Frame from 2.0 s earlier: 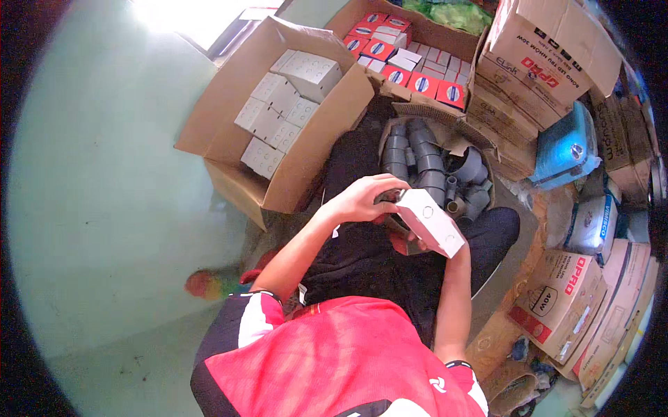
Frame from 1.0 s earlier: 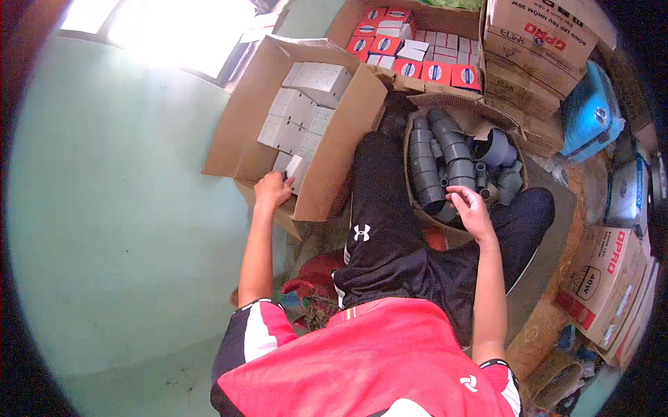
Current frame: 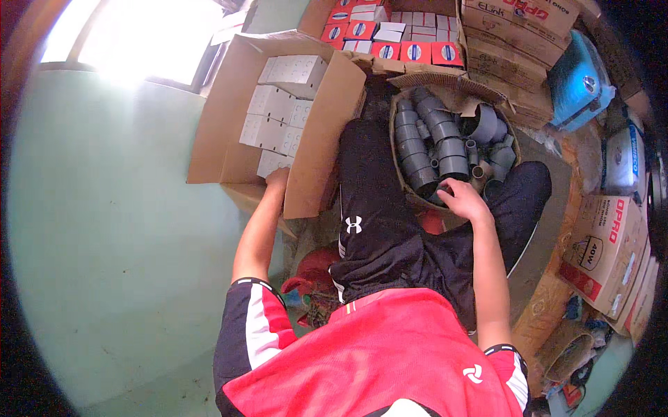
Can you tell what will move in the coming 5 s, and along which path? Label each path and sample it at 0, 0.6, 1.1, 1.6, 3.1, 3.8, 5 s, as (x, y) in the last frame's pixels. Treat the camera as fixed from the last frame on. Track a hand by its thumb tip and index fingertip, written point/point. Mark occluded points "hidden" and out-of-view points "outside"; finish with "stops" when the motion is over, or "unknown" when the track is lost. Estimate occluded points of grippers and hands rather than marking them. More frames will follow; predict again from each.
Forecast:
white plastic junction box: hidden hidden hidden (268, 129) (451, 154) (439, 160) (436, 169)
left hand: (293, 175)/(288, 176) (295, 179)/(288, 180) (278, 154)/(261, 150) (275, 144)/(262, 138) (475, 189)/(485, 173) (458, 173)/(470, 150) (455, 176)/(466, 152)
right hand: (438, 193)/(443, 185) (438, 193)/(445, 179) (437, 195)/(444, 182) (438, 194)/(446, 180) (484, 152)/(463, 147) (482, 152)/(448, 144) (485, 159)/(451, 148)

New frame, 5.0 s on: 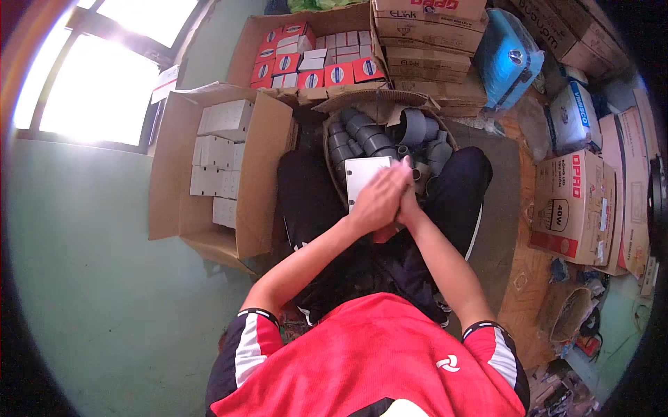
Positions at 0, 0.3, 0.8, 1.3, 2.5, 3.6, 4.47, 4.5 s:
white plastic junction box: (369, 182) (377, 181) (376, 177) (381, 173) (390, 178) (389, 175) (380, 172) (383, 173)
left hand: (388, 184)/(393, 159) (376, 164)/(374, 136) (391, 179)/(393, 154) (394, 187)/(404, 163) (383, 167)/(396, 165) (369, 154)/(383, 160) (367, 159)/(386, 163) (367, 159)/(386, 164)
right hand: (415, 161)/(382, 158) (411, 156)/(377, 156) (415, 156)/(382, 156) (419, 156)/(389, 156) (416, 153)/(396, 154) (405, 150)/(393, 158) (366, 169)/(365, 151) (367, 163)/(366, 146)

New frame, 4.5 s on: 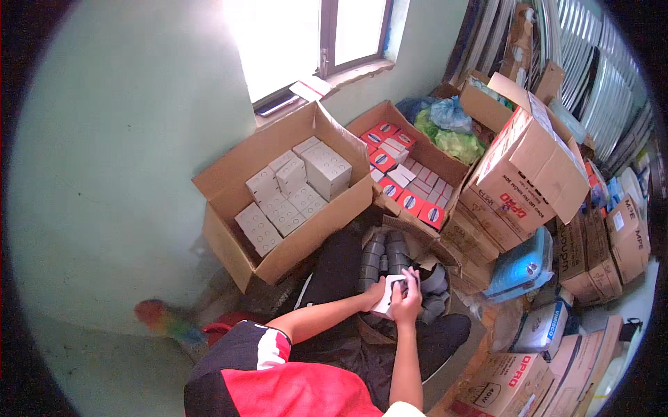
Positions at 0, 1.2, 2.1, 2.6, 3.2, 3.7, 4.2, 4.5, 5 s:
white plastic junction box: (392, 295) (390, 279) (385, 284) (387, 320) (382, 328) (389, 290) (388, 297) (394, 299) (397, 298)
small dark cleaning rag: (400, 289) (391, 288) (388, 292) (409, 295) (398, 299) (373, 260) (392, 285) (395, 292) (398, 282)
left hand: (384, 276)/(390, 289) (374, 265)/(390, 274) (376, 273)/(387, 278) (404, 297)/(401, 310) (404, 308)/(401, 311) (382, 264)/(378, 267) (390, 288)/(398, 277) (400, 293)/(403, 285) (403, 287)/(403, 277)
right hand: (399, 283)/(406, 271) (392, 281)/(404, 264) (386, 289)/(398, 273) (422, 290)/(408, 290) (410, 293)/(399, 296) (417, 295)/(403, 288) (385, 302)/(392, 295) (381, 298)/(389, 294) (387, 298)/(394, 294)

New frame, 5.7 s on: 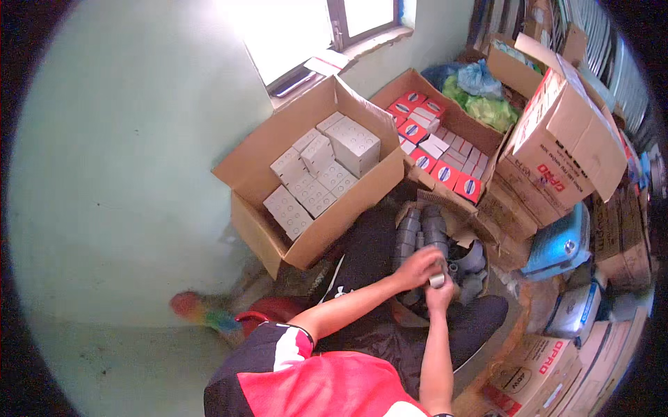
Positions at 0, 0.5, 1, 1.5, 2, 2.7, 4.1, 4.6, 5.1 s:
white plastic junction box: (436, 278) (427, 262) (428, 273) (431, 261) (434, 279) (426, 281) (435, 268) (426, 273) (422, 279)
small dark cleaning rag: (438, 265) (439, 279) (428, 258) (441, 276) (425, 253) hidden (448, 269) (441, 265) (430, 272)
left hand: (438, 273)/(442, 262) (435, 275)/(441, 267) (431, 263)/(434, 254) (440, 274)/(445, 266) (423, 242)/(429, 244) (428, 257)/(434, 255) (431, 255)/(422, 269) (426, 261)/(417, 271) (423, 272)/(415, 280)
right hand: (427, 276)/(433, 272) (427, 276)/(432, 272) (426, 276)/(431, 274) (426, 272)/(433, 267) (442, 292)/(446, 270) (440, 290)/(438, 270) (441, 264)/(448, 256) (436, 261)/(440, 257) (431, 270)/(432, 264)

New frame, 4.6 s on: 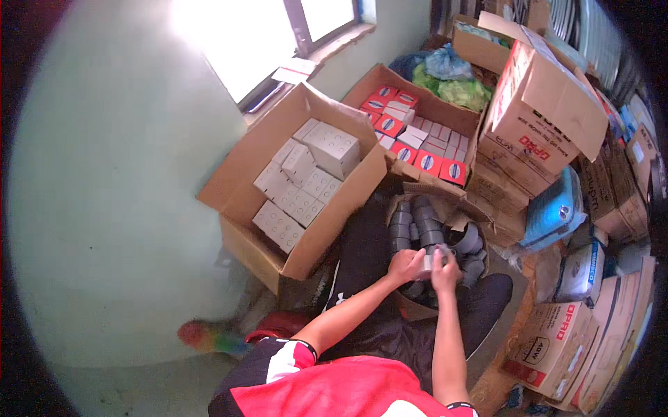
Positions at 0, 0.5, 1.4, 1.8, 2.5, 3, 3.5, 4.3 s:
white plastic junction box: (426, 264) (422, 270) (423, 263) (432, 266) (441, 267) (439, 273) (432, 284) (428, 282)
small dark cleaning rag: (439, 253) (429, 261) (408, 231) (428, 242) (434, 249) (430, 253) stops
left hand: (423, 252)/(416, 263) (422, 263)/(416, 272) (414, 242)/(413, 225) (437, 262)/(441, 247) (435, 251)/(437, 242) (433, 257)/(436, 245) (431, 267)/(429, 243) (431, 265)/(432, 251)
right hand: (433, 250)/(436, 245) (430, 260)/(430, 254) (417, 274)/(432, 254) (427, 270)/(434, 265) (436, 276)/(442, 267) (455, 275)/(448, 262) (445, 281)/(436, 262) (455, 289)/(444, 259)

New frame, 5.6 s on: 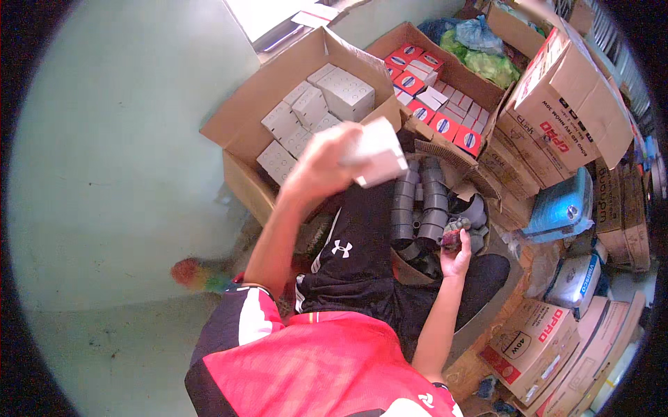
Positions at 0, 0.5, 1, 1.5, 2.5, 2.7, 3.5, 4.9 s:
white plastic junction box: (374, 152) (313, 107) (303, 126) (270, 144) (280, 157) (296, 175) (313, 182) hidden
small dark cleaning rag: (453, 239) (445, 239) (446, 239) (445, 239) (440, 238) (435, 236) stops
left hand: (365, 164)/(361, 136) (315, 115)/(308, 100) (305, 130)/(297, 117) (271, 151)/(261, 143) (282, 168)/(271, 165) (293, 182)/(287, 176) (310, 190)/(307, 184) (308, 185)/(304, 187)
right hand: (465, 231)/(462, 229) (459, 230)/(456, 229) (461, 230)/(454, 228) (458, 228)/(450, 226) (449, 227)/(442, 225) (444, 226)/(438, 224) (442, 225)/(436, 224) (442, 227)/(440, 230)

